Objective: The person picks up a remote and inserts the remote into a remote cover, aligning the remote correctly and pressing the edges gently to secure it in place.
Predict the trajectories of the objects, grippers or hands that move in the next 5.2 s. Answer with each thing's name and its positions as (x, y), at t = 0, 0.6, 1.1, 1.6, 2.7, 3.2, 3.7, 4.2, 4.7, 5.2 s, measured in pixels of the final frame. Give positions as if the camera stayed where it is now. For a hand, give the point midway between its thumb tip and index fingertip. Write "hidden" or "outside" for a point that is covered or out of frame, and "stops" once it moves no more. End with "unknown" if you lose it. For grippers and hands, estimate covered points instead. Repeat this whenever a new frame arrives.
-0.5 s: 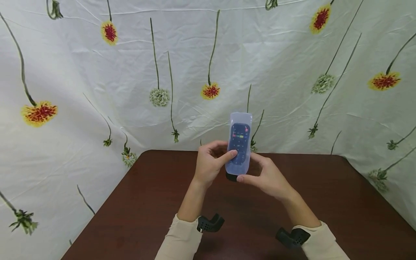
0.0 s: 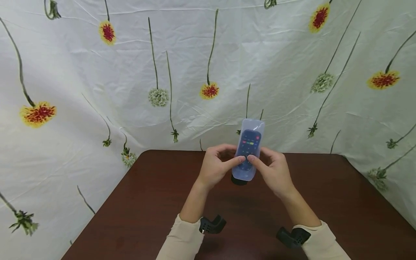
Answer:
black remote control: (246, 155) (258, 147) (257, 147) (260, 146) (258, 144) (258, 143) (257, 141) (247, 148) (236, 155) (231, 149)
translucent silicone remote cover: (248, 149) (260, 142) (259, 141) (262, 139) (259, 139) (258, 140) (258, 138) (247, 145) (236, 153) (231, 146)
left hand: (234, 154) (239, 164) (241, 165) (240, 168) (238, 169) (237, 168) (237, 166) (228, 151) (222, 146) (217, 141)
right hand: (239, 151) (250, 145) (251, 144) (254, 143) (250, 145) (248, 146) (246, 147) (237, 155) (227, 163) (224, 172)

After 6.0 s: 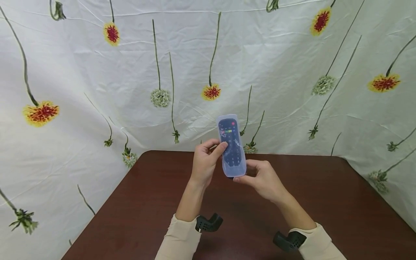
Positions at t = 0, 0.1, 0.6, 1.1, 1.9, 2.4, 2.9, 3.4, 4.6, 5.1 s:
black remote control: (231, 147) (231, 146) (233, 144) (231, 144) (233, 143) (232, 146) (236, 149) (242, 150) (247, 156) (245, 160)
translucent silicone remote cover: (231, 145) (231, 144) (233, 143) (231, 143) (233, 143) (232, 146) (236, 149) (242, 149) (247, 154) (245, 161)
left hand: (219, 144) (219, 144) (221, 145) (220, 145) (223, 145) (222, 147) (225, 150) (222, 150) (230, 158) (232, 157)
right hand: (224, 171) (225, 170) (226, 167) (225, 169) (226, 166) (231, 161) (230, 164) (236, 159) (239, 159) (241, 159)

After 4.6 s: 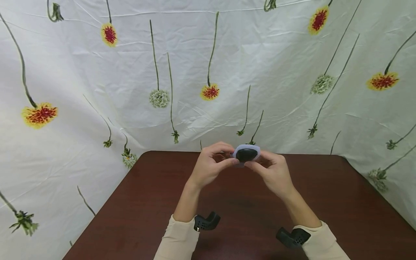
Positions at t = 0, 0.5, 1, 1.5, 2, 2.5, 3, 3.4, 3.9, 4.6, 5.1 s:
translucent silicone remote cover: (246, 154) (244, 161) (245, 161) (245, 161) (244, 164) (244, 165) (243, 162) (243, 163) (246, 164) (242, 160) (242, 161)
left hand: (229, 158) (231, 157) (229, 152) (228, 151) (228, 155) (226, 156) (226, 148) (230, 147) (232, 153) stops
right hand: (237, 159) (240, 159) (238, 154) (238, 155) (237, 156) (237, 157) (237, 156) (238, 154) (240, 154) (245, 152) (245, 154)

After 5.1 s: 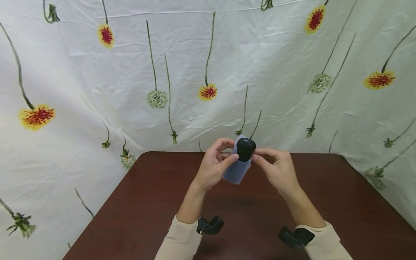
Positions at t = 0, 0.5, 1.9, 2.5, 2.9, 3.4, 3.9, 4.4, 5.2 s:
left hand: (228, 151) (234, 153) (225, 146) (225, 152) (221, 162) (219, 159) (221, 145) (229, 146) (227, 149)
right hand: (242, 154) (250, 151) (237, 156) (234, 158) (229, 166) (227, 165) (230, 157) (234, 153) (239, 155)

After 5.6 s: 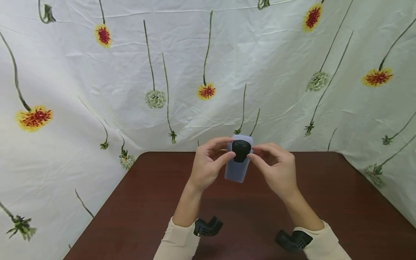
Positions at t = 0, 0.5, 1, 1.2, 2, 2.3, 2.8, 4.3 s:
translucent silicone remote cover: (239, 160) (240, 161) (241, 162) (240, 161) (240, 158) (243, 153) stops
right hand: (241, 153) (243, 155) (245, 150) (246, 149) (243, 150) (235, 156) (236, 159) (233, 157)

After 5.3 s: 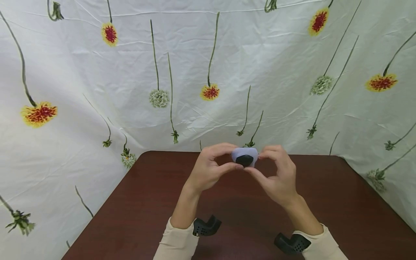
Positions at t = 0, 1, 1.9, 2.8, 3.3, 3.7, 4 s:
left hand: (234, 161) (234, 169) (237, 159) (235, 156) (235, 157) (232, 153) (232, 151)
right hand: (244, 161) (244, 165) (250, 155) (249, 155) (248, 154) (241, 152) (235, 159)

